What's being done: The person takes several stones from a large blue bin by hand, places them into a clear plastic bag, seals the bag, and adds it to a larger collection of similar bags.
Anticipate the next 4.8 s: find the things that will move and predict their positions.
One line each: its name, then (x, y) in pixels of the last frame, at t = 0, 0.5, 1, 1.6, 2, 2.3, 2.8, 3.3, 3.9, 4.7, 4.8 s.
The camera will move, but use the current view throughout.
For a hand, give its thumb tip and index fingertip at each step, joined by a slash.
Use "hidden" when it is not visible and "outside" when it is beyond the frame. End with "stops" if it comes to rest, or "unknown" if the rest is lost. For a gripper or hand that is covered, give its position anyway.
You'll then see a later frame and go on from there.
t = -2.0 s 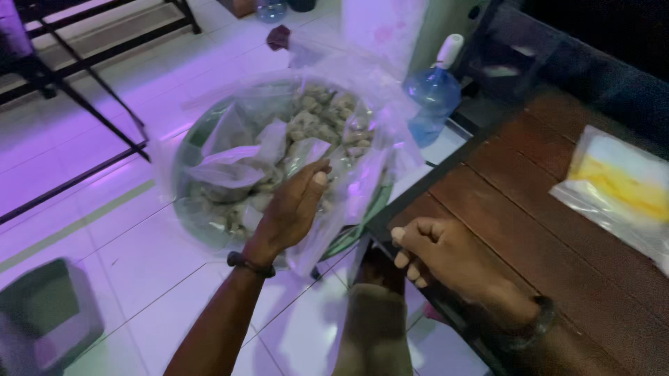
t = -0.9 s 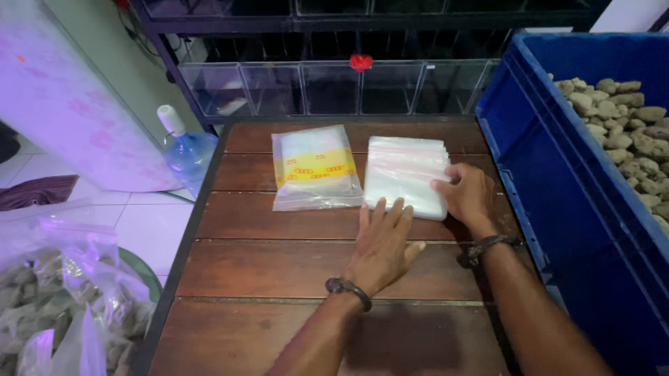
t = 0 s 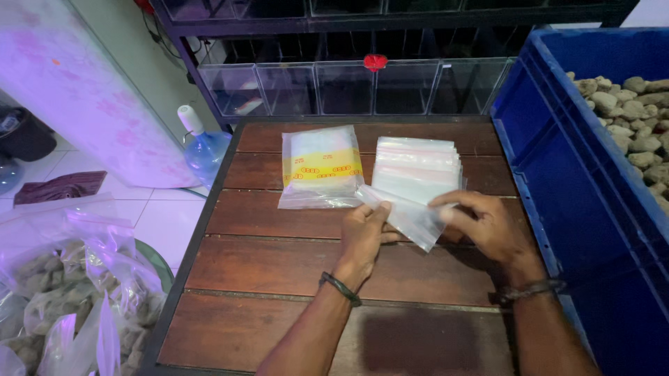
clear plastic zip bag: (410, 214) (307, 184) (359, 226) (355, 235) (358, 236) (357, 237) (352, 233) (350, 231) (350, 230) (396, 200) (403, 194)
left hand: (389, 204)/(392, 208) (369, 182)/(364, 201) (399, 215)/(404, 217) (403, 219)/(403, 224) (402, 220)/(400, 227) (404, 222)/(401, 229) (398, 215)/(396, 229) (414, 222)/(399, 229) (409, 221)/(395, 236) (390, 205)/(387, 212) (391, 192)/(386, 189)
right hand: (441, 213)/(432, 203) (438, 192)/(438, 188) (412, 219)/(410, 207) (410, 225)/(404, 224) (413, 229)/(408, 225) (408, 234)/(408, 225) (409, 224)/(409, 222) (411, 216)/(410, 218) (404, 219)/(405, 223) (450, 189)/(454, 187) (448, 175)/(454, 169)

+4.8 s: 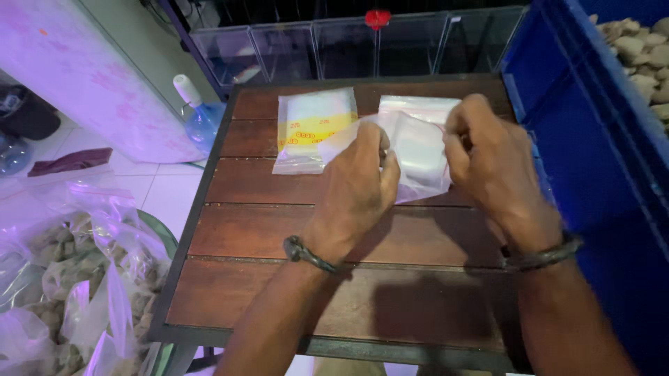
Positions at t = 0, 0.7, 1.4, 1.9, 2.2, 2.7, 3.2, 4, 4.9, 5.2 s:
clear plastic zip bag: (402, 155) (464, 161) (600, 219) (633, 203) (641, 201) (628, 201) (627, 204) (609, 200) (626, 206) (633, 201)
handful of grey stones: hidden hidden hidden hidden hidden outside outside outside (665, 160) (591, 227)
left hand: (388, 152)/(383, 149) (435, 179)/(427, 150) (605, 188)/(571, 166) (617, 189)/(590, 172) (618, 193)/(588, 184) (608, 192)/(590, 178) (616, 197)/(595, 181) (618, 191)/(625, 165) (632, 185)/(621, 170) (630, 184)/(596, 175)
right hand: (451, 133)/(457, 127) (495, 131)/(463, 106) outside (666, 214)/outside outside outside outside (660, 151)/(613, 128) outside outside

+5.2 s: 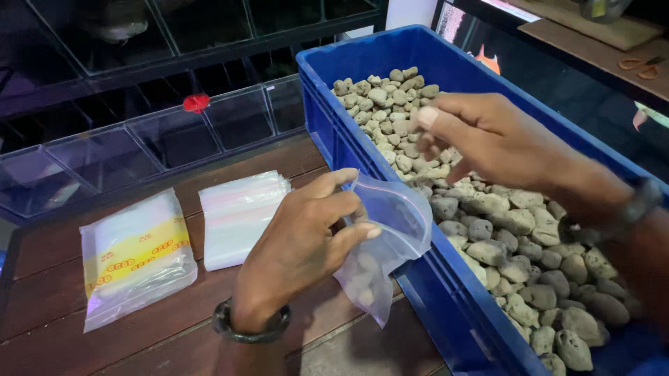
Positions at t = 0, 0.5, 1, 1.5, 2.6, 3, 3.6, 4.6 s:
clear plastic zip bag: (382, 242) (384, 244) (382, 243) (383, 244) (380, 241) (378, 251) (375, 255) (372, 238)
handful of grey stones: hidden hidden hidden hidden (438, 163) (400, 183) (387, 202) (363, 261)
left hand: (375, 230)/(351, 231) (375, 238)/(351, 233) (372, 239)/(347, 233) (372, 238)/(350, 235) (372, 238)/(354, 234) (376, 235)/(356, 225) (375, 238)/(365, 233) (362, 226)/(344, 225)
right hand: (419, 114)/(409, 142) (421, 214)/(405, 182) (401, 213)/(408, 198) (404, 216)/(401, 185) (430, 180)/(425, 172) (396, 213)/(372, 191) (380, 221)/(359, 195) (466, 241)/(440, 201)

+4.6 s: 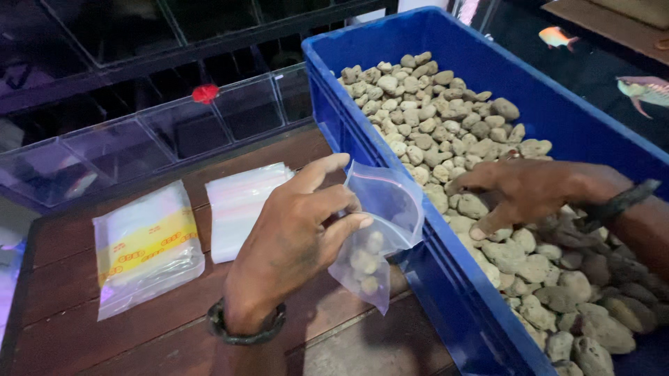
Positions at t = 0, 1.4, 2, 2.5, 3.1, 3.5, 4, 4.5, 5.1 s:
clear plastic zip bag: (376, 232) (377, 231) (373, 241) (374, 243) (365, 245) (346, 244) (250, 328) (252, 288) (251, 287)
handful of grey stones: hidden (468, 141) (403, 190) (369, 225) hidden hidden hidden hidden hidden
left hand: (366, 220)/(348, 218) (368, 225)/(349, 226) (370, 226)/(362, 220) (370, 226)/(354, 221) (315, 226)/(338, 203) (298, 221)/(292, 214) (180, 301)/(153, 310) (261, 317)/(257, 281) (263, 352)/(259, 275)
right hand: (478, 235)/(452, 191) (447, 168)/(426, 134) (389, 213)/(367, 175) (379, 186)/(370, 180) (411, 253)/(408, 250) (421, 225)/(424, 226) (315, 264)/(331, 255) (267, 212)/(268, 204) (268, 325)/(259, 262)

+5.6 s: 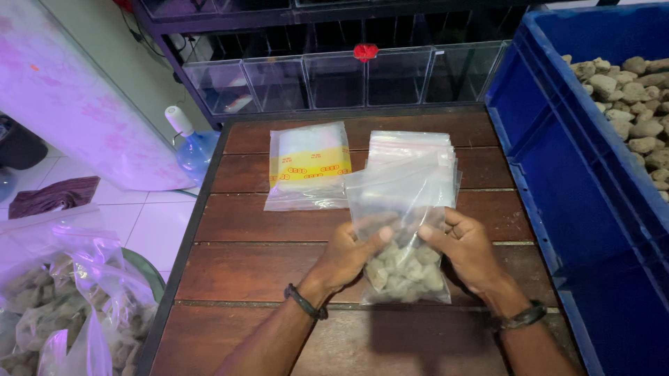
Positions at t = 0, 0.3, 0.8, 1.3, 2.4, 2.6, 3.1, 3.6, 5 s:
clear plastic zip bag: (402, 238) (403, 239) (411, 245) (414, 255) (409, 264) (410, 268) (416, 253) (424, 255) (395, 260)
left hand: (399, 235)/(397, 221) (384, 206)/(402, 226) (388, 221)/(392, 222) (405, 229)/(403, 237) (412, 239)/(401, 214) (420, 230)/(422, 229) (331, 196)/(337, 197) (420, 213)/(419, 197) (344, 316)/(339, 288)
right hand: (417, 230)/(416, 214) (443, 213)/(430, 211) (454, 217)/(448, 207) (459, 220)/(454, 220) (430, 226)/(431, 216) (427, 230)/(425, 219) (446, 216)/(448, 204) (445, 210)/(446, 201) (402, 202)/(400, 199)

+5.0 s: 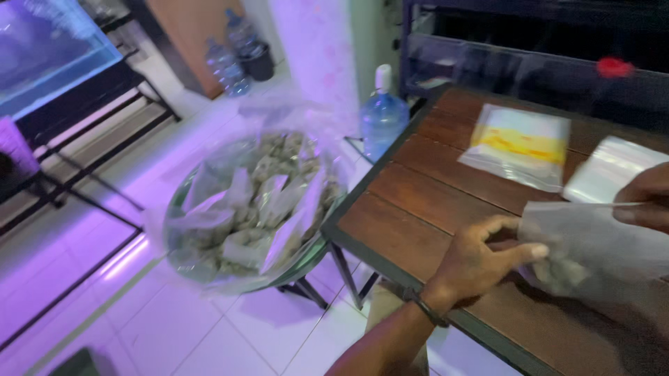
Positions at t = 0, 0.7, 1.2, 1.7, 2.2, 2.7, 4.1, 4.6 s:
clear plastic zip bag: (591, 251) (297, 131) (235, 131) (231, 140) (237, 146) (249, 145) hidden hidden
left hand: (543, 249)/(537, 233) (302, 180)/(284, 152) (241, 159)/(224, 146) (239, 163)/(223, 159) (242, 162)/(233, 163) (247, 165)/(247, 164) (610, 223)/(616, 201) (609, 233)/(606, 210)
right hand: (615, 213)/(610, 212) (295, 95)/(302, 86) (239, 93)/(241, 100) (224, 110)/(232, 112) (238, 136)/(227, 115) (287, 124)/(272, 99) outside (664, 239)/outside

